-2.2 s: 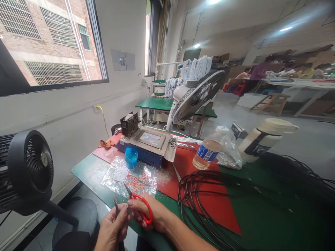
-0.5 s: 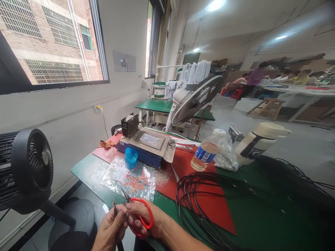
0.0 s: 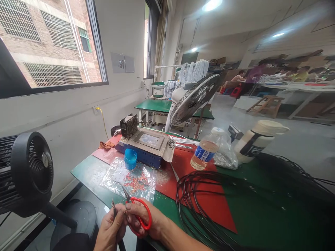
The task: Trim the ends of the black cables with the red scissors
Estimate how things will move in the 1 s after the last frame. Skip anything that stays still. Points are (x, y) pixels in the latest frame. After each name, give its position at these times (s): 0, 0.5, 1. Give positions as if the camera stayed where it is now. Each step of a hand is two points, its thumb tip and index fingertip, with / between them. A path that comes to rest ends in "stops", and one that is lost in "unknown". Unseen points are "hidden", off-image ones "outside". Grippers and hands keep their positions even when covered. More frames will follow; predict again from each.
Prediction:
left hand: (125, 208)/(127, 220) (124, 206)/(127, 218) (122, 204)/(124, 209)
right hand: (127, 204)/(130, 222) (127, 200)/(129, 220) (127, 199)/(129, 214)

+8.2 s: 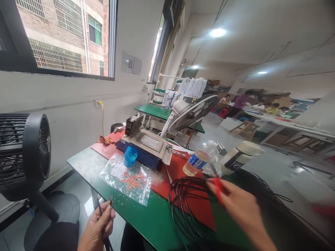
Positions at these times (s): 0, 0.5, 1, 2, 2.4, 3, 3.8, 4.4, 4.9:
red-handled scissors: (218, 187) (136, 200) (144, 192) (143, 197) (149, 189) (147, 193) stops
black cable pair: (103, 219) (116, 216) (118, 202) (119, 194) (125, 198) (131, 204) stops
left hand: (113, 206)/(114, 204) (124, 206)/(125, 219) (127, 188)/(127, 194) (130, 180)/(129, 188) (133, 187)/(133, 188) (137, 193)/(138, 204) (136, 194)/(136, 197) stops
right hand: (210, 183)/(211, 184) (126, 206)/(123, 209) (137, 197)/(137, 194) (137, 200)/(150, 200) (140, 185)/(141, 196) (139, 193)/(141, 203) (142, 190)/(141, 201) (140, 187)/(138, 199) (140, 190)/(140, 203)

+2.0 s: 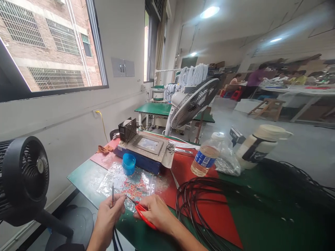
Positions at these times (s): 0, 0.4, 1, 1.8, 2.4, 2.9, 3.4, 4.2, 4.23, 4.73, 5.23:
red-handled scissors: (141, 211) (146, 202) (143, 208) (142, 207) (142, 207) (140, 209) (142, 207) (142, 209) (142, 208) (142, 209) (125, 237)
black cable pair: (113, 211) (120, 216) (125, 223) (124, 220) (123, 220) (124, 222) (125, 224) (120, 229) (121, 229) (123, 228) (115, 232)
left hand: (125, 194)/(125, 202) (127, 201)/(130, 202) (131, 209)/(134, 222) (131, 211)/(132, 213) (130, 211)/(131, 211) (129, 211)/(132, 212) (131, 213)/(134, 223) (126, 214)/(127, 214) (127, 215)/(128, 214) (129, 217)/(131, 217) (121, 215)/(121, 215)
right hand: (135, 216)/(150, 215) (134, 199)/(139, 211) (132, 210)/(137, 221) (134, 206)/(137, 219) (133, 203)/(134, 216) (132, 206)/(136, 221) (133, 201)/(137, 220) (132, 204)/(134, 215) (132, 204)/(135, 215) (131, 206)/(135, 215) (124, 239)/(120, 235)

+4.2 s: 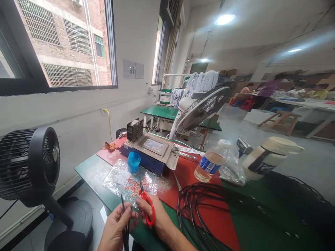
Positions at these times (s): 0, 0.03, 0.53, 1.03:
red-handled scissors: (146, 203) (146, 203) (146, 203) (130, 226)
right hand: (137, 197)/(138, 208) (137, 197)/(139, 209) (136, 199)/(139, 208) (128, 227)/(125, 224)

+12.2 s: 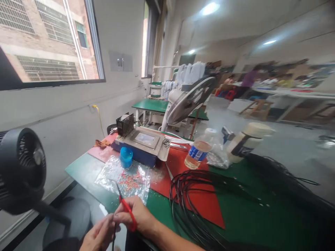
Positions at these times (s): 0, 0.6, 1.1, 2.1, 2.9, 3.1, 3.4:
red-handled scissors: (126, 208) (133, 200) (135, 198) (136, 199) (132, 207) (131, 205) (136, 201)
black cable pair: (114, 230) (118, 226) (120, 230) (115, 235) (109, 225) (109, 223) (112, 223)
left hand: (110, 220)/(113, 216) (119, 210)/(121, 226) (121, 211)/(122, 220) (123, 206)/(125, 212) (116, 193)/(118, 195) (117, 192)/(119, 194) (120, 194)/(122, 194)
right hand: (114, 220)/(114, 223) (123, 212)/(120, 206) (123, 211)/(126, 212) (123, 202)/(127, 207) (124, 210)/(139, 211) (126, 208)/(140, 210) (126, 202)/(137, 208)

